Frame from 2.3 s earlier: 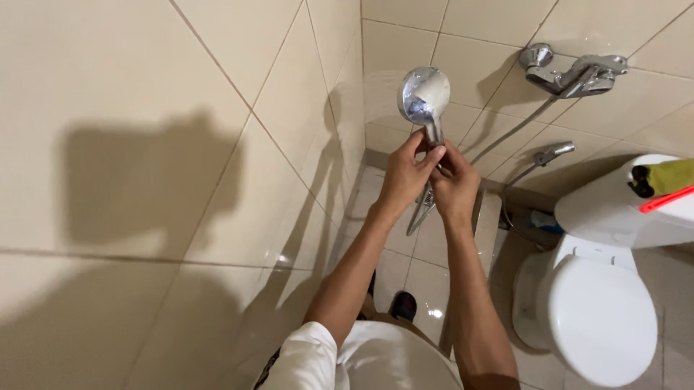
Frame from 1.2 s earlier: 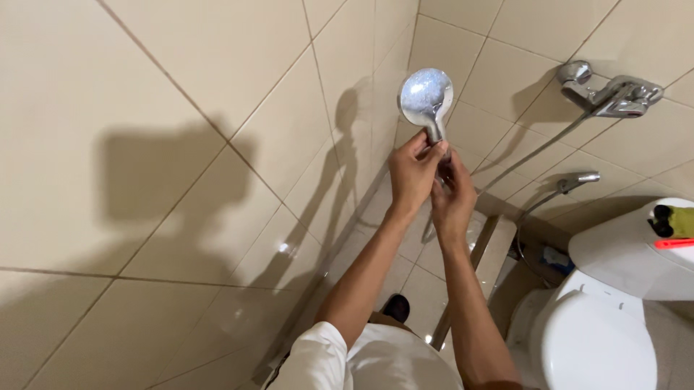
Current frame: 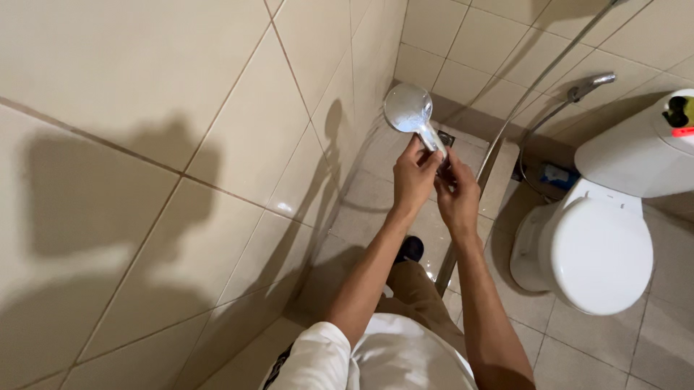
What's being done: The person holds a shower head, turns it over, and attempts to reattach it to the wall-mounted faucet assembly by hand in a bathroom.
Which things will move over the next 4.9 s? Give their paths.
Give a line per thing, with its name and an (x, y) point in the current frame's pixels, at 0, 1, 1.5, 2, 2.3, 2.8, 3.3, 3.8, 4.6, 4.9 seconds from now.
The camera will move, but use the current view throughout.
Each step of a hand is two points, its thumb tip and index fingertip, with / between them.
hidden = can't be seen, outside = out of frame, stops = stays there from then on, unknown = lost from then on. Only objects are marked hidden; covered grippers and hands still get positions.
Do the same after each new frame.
chrome handheld shower head: (413, 116) (423, 77) (415, 77) (433, 58) (442, 49) outside outside outside outside outside
left hand: (440, 152)/(432, 128) (447, 110)/(441, 91) (441, 104)/(433, 92) (448, 98)/(442, 84) (458, 89)/(453, 76) (490, 44)/(483, 26) (491, 30)/(481, 12) (476, 20)/(468, 3) outside outside
right hand: (438, 177)/(447, 146) (449, 137)/(459, 101) (448, 134)/(454, 96) (449, 129)/(460, 92) (454, 117)/(466, 87) (477, 74)/(488, 25) (474, 65)/(492, 14) (466, 56)/(477, 9) (438, 33)/outside (431, 29)/outside

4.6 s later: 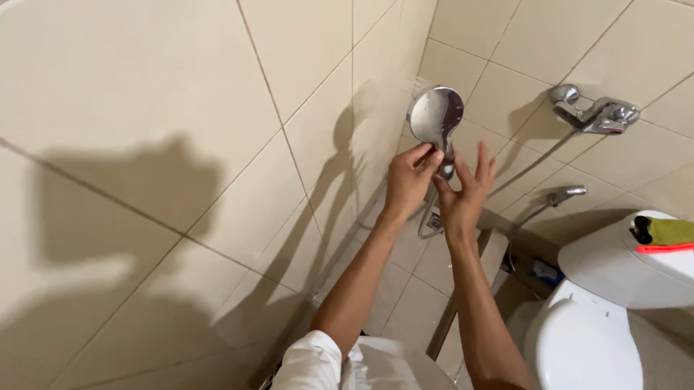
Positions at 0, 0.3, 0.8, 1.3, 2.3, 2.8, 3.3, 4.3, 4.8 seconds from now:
chrome handheld shower head: (438, 124) (429, 119) (421, 121) (428, 125) (544, 112) (611, 123) (653, 108) outside outside
left hand: (439, 153)/(440, 148) (433, 147)/(436, 152) (426, 149)/(428, 152) (429, 153)/(435, 153) (537, 140)/(535, 138) (602, 147)/(597, 143) (643, 132)/(641, 136) (672, 138)/(670, 145) (686, 125)/(684, 131)
right hand: (435, 179)/(451, 153) (428, 175)/(441, 152) (422, 179)/(440, 154) (424, 181)/(441, 158) (516, 167)/(540, 150) (569, 176)/(598, 161) (605, 166)/(644, 147) (624, 165)/(671, 158) (638, 150)/(688, 140)

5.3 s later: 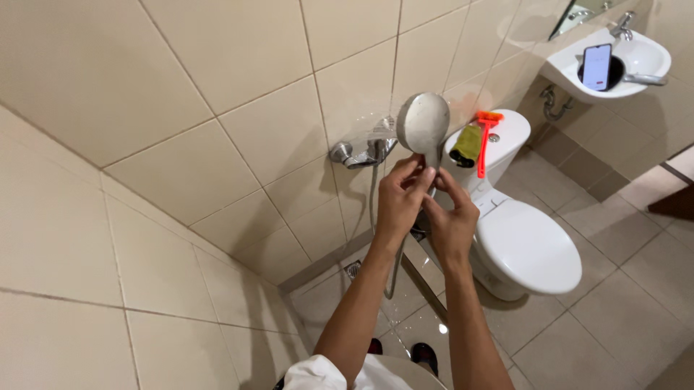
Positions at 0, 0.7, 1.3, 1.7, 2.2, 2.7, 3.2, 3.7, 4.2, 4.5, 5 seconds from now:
chrome handheld shower head: (425, 130) (439, 148) (445, 154) (448, 165) (436, 171) (412, 164) (408, 173) (428, 181) (451, 173) (450, 174) (419, 166)
left hand: (429, 171)/(428, 159) (432, 181)/(429, 171) (437, 187)/(437, 177) (440, 196)/(437, 191) (434, 200)/(433, 193) (416, 194)/(417, 189) (413, 202)/(413, 201) (433, 209)/(433, 205) (463, 206)/(458, 201) (463, 208)/(449, 195) (437, 205)/(420, 186)
right hand: (424, 197)/(441, 169) (419, 198)/(432, 176) (424, 199)/(438, 181) (430, 213)/(443, 197) (424, 219)/(437, 197) (407, 226)/(423, 201) (405, 234)/(417, 209) (423, 239)/(432, 216) (457, 237)/(465, 211) (462, 235)/(465, 209) (438, 227)/(437, 201)

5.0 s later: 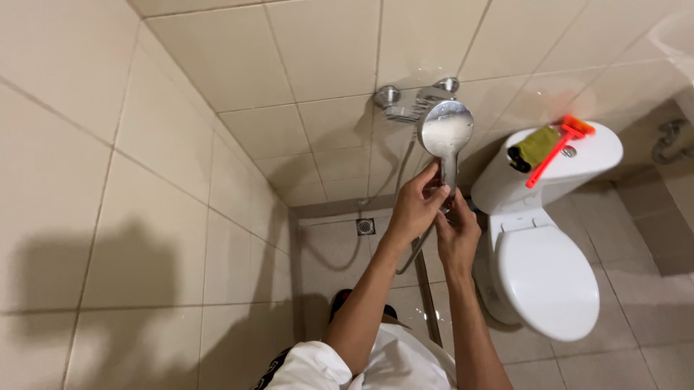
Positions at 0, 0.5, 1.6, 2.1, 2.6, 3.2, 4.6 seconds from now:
chrome handheld shower head: (447, 138) (396, 136) (307, 173) (297, 196) (339, 225) (380, 248) (313, 168)
left hand: (446, 188)/(439, 161) (402, 183)/(393, 155) (314, 192)/(323, 186) (299, 208)/(312, 206) (337, 235)/(351, 234) (377, 259)/(392, 262) (319, 204)/(323, 193)
right hand: (436, 212)/(448, 184) (394, 207)/(403, 180) (332, 229)/(340, 203) (327, 248)/(335, 221) (364, 285)/(373, 257) (395, 318)/(408, 290) (323, 229)/(336, 204)

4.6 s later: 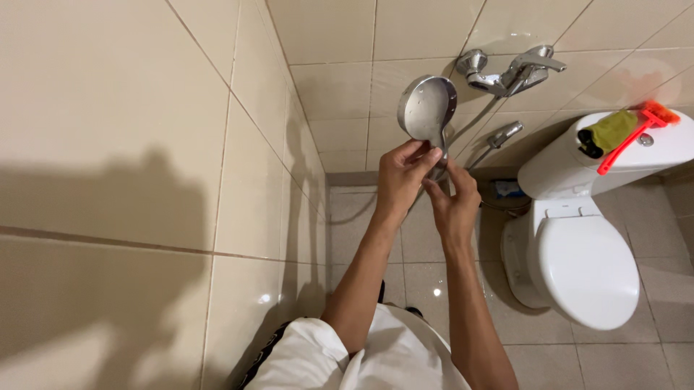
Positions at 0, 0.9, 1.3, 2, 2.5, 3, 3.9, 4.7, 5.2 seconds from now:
chrome handheld shower head: (429, 115) (459, 101) (441, 100) (450, 82) (534, 52) outside outside outside outside
left hand: (437, 151)/(438, 142) (451, 139)/(452, 134) (441, 134)/(442, 130) (456, 110)/(461, 104) (523, 95)/(523, 82) (521, 37)/(519, 18) outside outside outside
right hand: (426, 180)/(443, 156) (431, 169)/(456, 147) (428, 170)/(448, 147) (446, 157)/(465, 132) (498, 126)/(525, 98) (495, 74)/(516, 38) (430, 37)/outside outside (571, 32)/outside

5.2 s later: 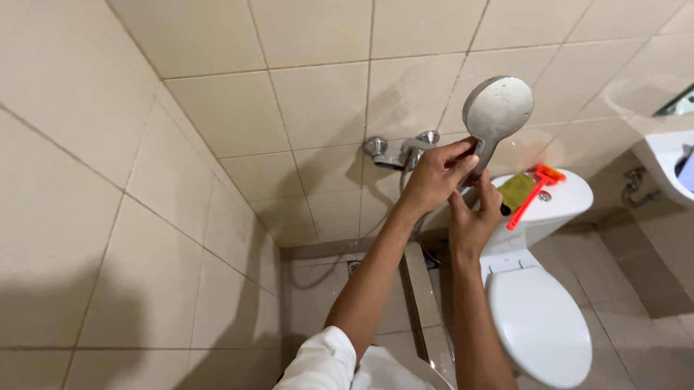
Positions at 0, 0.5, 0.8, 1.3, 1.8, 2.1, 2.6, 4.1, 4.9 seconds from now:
chrome handheld shower head: (496, 117) (533, 150) (577, 147) (550, 186) (499, 228) (490, 235) (481, 231) (454, 239) (408, 272)
left hand: (475, 159)/(479, 143) (511, 187)/(517, 173) (545, 187)/(560, 178) (527, 223)/(529, 211) (490, 258)/(485, 245) (483, 264)/(475, 252) (477, 262)/(476, 259) (452, 272)/(454, 265) (405, 296)/(409, 291)
right hand: (450, 193)/(477, 166) (481, 219)/(511, 198) (510, 216)/(545, 195) (502, 250)/(531, 229) (475, 287)/(494, 264) (468, 292)/(485, 268) (461, 285)/(478, 264) (438, 296)/(454, 271) (392, 323)/(412, 299)

